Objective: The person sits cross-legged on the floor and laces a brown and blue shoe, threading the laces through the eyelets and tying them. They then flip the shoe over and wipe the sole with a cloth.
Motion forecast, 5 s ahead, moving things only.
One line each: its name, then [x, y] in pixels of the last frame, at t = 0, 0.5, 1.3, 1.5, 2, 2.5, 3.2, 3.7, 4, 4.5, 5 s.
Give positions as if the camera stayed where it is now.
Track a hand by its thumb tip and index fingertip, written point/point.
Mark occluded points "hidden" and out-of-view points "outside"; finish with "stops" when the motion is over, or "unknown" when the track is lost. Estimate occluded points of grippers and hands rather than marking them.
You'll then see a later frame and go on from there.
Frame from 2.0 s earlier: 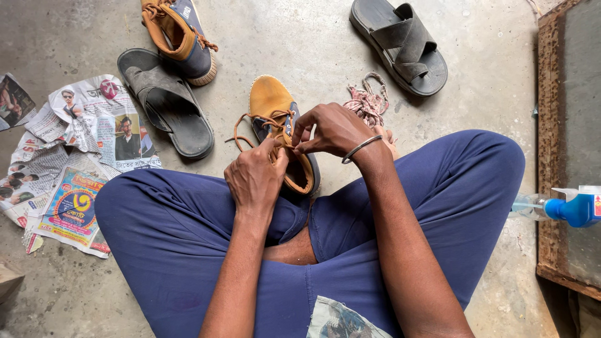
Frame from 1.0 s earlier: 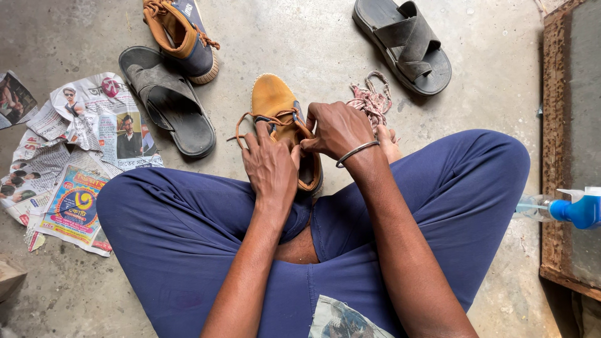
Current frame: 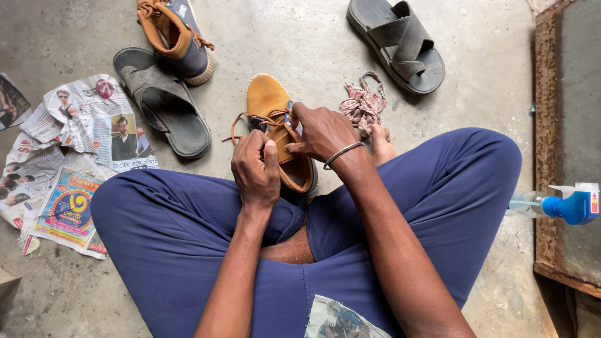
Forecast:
brown shoelace: [266, 121] [265, 121] [264, 123] [269, 126] [269, 125] [297, 106] [308, 133] [271, 122] stops
left hand: [269, 139]/[266, 155] [283, 149]/[277, 164] [270, 151]/[272, 164] [253, 141]/[268, 147] [268, 139]/[274, 135] [270, 129]/[280, 122] [303, 150]/[291, 130] [300, 154]/[281, 133] [297, 153]/[278, 131] [296, 152]/[280, 132] [301, 151]/[273, 116]
right hand: [287, 150]/[300, 120] [291, 152]/[300, 124] [287, 191]/[280, 177] [276, 188]/[266, 152] [298, 166]/[297, 167] [377, 54]/[365, 59] [370, 45]/[369, 51] [289, 123]/[294, 116] [288, 120]/[291, 116] [295, 124]/[294, 121] [292, 126]/[293, 123]

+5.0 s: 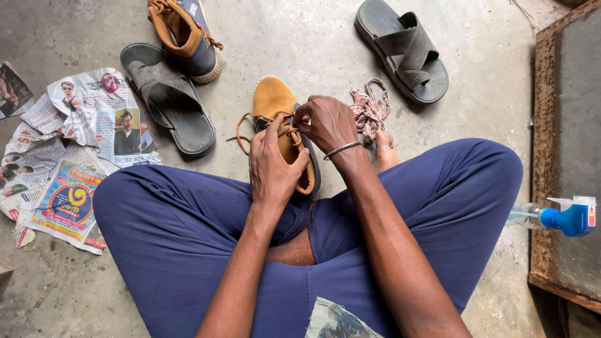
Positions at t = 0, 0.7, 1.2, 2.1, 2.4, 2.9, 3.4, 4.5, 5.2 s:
brown and blue shoe: [284, 131] [286, 133] [285, 135] [290, 136] [287, 136] [285, 136] [288, 135] [289, 135] [294, 143]
brown shoelace: [272, 120] [282, 118] [286, 121] [270, 131] [265, 138] [271, 124] [275, 125] [273, 128] [269, 149]
left hand: [306, 151]/[280, 116] [284, 136]/[287, 122] [294, 137]/[289, 137] [207, 145]/[211, 137] [211, 138]/[216, 131] [284, 147]/[278, 141] [275, 142]/[271, 154] [250, 136]/[248, 133] [249, 141]/[241, 129]
right hand: [297, 127]/[299, 124] [300, 120]/[300, 117] [301, 121]/[298, 113] [311, 119]/[310, 110] [309, 142]/[319, 143] [302, 159]/[323, 159] [304, 161]/[323, 159] [318, 194]/[297, 155] [280, 140]/[271, 127]

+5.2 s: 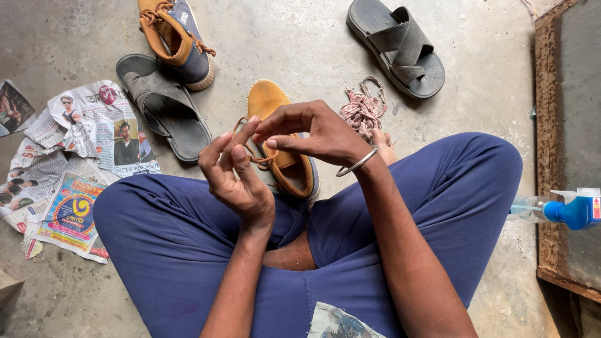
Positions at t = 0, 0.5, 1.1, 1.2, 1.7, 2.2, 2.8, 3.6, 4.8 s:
brown shoelace: [259, 155] [268, 133] [290, 124] [292, 122] [289, 124] [280, 121] [259, 126] [257, 127] [259, 120]
left hand: [238, 148]/[230, 136] [260, 119]/[266, 98] [267, 154]/[256, 144] [262, 154]/[244, 135] [282, 143]/[283, 129] [267, 145]/[256, 134] [256, 155]/[262, 146] [258, 141]/[263, 143] [246, 114]/[241, 113]
right hand: [270, 145]/[262, 132] [272, 145]/[272, 135] [390, 46]/[385, 49] [388, 44]/[385, 49] [316, 100]/[319, 98] [298, 90]/[297, 84] [274, 138]/[274, 132] [271, 146]/[270, 137] [261, 134]/[251, 121]

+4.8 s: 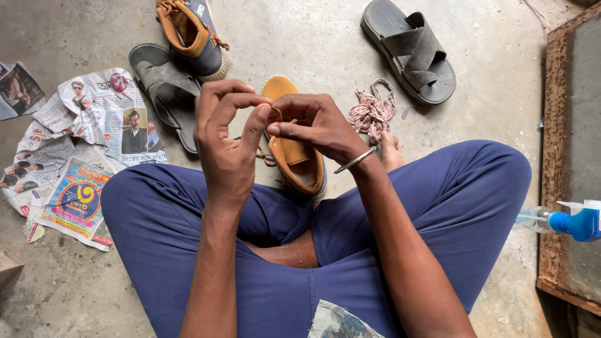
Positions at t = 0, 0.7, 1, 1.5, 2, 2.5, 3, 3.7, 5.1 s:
brown and blue shoe: [294, 146] [289, 136] [288, 136] [287, 140] [287, 141] [288, 138] [284, 128] [288, 137] [283, 134]
brown shoelace: [273, 113] [277, 118] [273, 121] [264, 124] [263, 124] [274, 121] [272, 125] [268, 132] [267, 126]
left hand: [262, 104]/[257, 104] [274, 152]/[270, 144] [267, 153]/[269, 144] [262, 153]/[264, 146] [266, 153]/[267, 148] [267, 153]/[278, 145] [251, 140]/[246, 135] [261, 145]/[259, 139] [273, 147]/[271, 147]
right hand: [273, 127]/[264, 113] [301, 85]/[296, 86] [292, 114]/[288, 107] [278, 130]/[277, 122] [275, 137]/[277, 129] [284, 111]/[287, 100] [272, 177]/[265, 168] [281, 131]/[285, 125] [286, 149]/[286, 141]

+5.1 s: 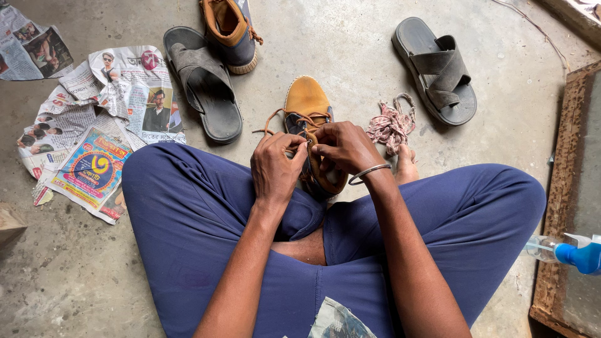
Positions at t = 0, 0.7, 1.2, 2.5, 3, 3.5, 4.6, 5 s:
left hand: [305, 143]/[302, 144] [303, 142]/[299, 136] [307, 142]/[302, 127] [303, 138]/[299, 131] [308, 145]/[300, 147] [307, 140]/[300, 139] [307, 141]/[302, 139] [308, 145]/[305, 138]
right hand: [314, 148]/[314, 140] [316, 136]/[321, 137] [318, 141]/[317, 137] [308, 148]/[318, 141] [311, 147]/[318, 138] [313, 143]/[319, 145] [322, 141]/[316, 143] [320, 141]/[327, 138]

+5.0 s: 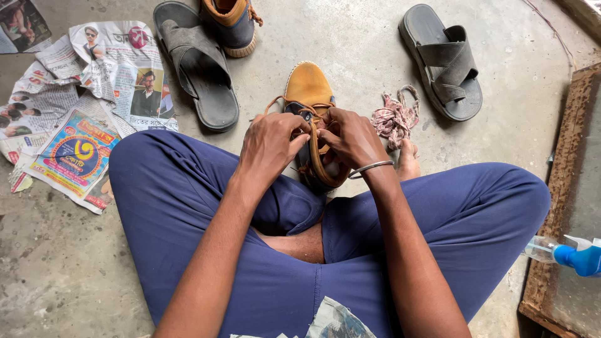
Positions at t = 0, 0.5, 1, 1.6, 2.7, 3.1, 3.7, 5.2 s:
brown and blue shoe: [315, 124] [307, 134] stops
brown shoelace: [308, 111] [304, 138] [314, 152] [298, 115] [296, 112] [297, 113] [268, 126] [284, 133]
left hand: [307, 137]/[304, 129] [273, 143]/[268, 132] [279, 135]/[280, 131] [292, 134]/[297, 127] [290, 131]/[300, 127] [290, 131]/[293, 131] [224, 111]/[229, 109] [261, 126]/[262, 124]
right hand: [320, 133]/[327, 130] [339, 190]/[351, 196] [379, 176]/[385, 176] [310, 125]/[311, 116] [307, 134]/[307, 128] [305, 134]/[309, 128] [315, 131]/[321, 128] [332, 181]/[331, 160]

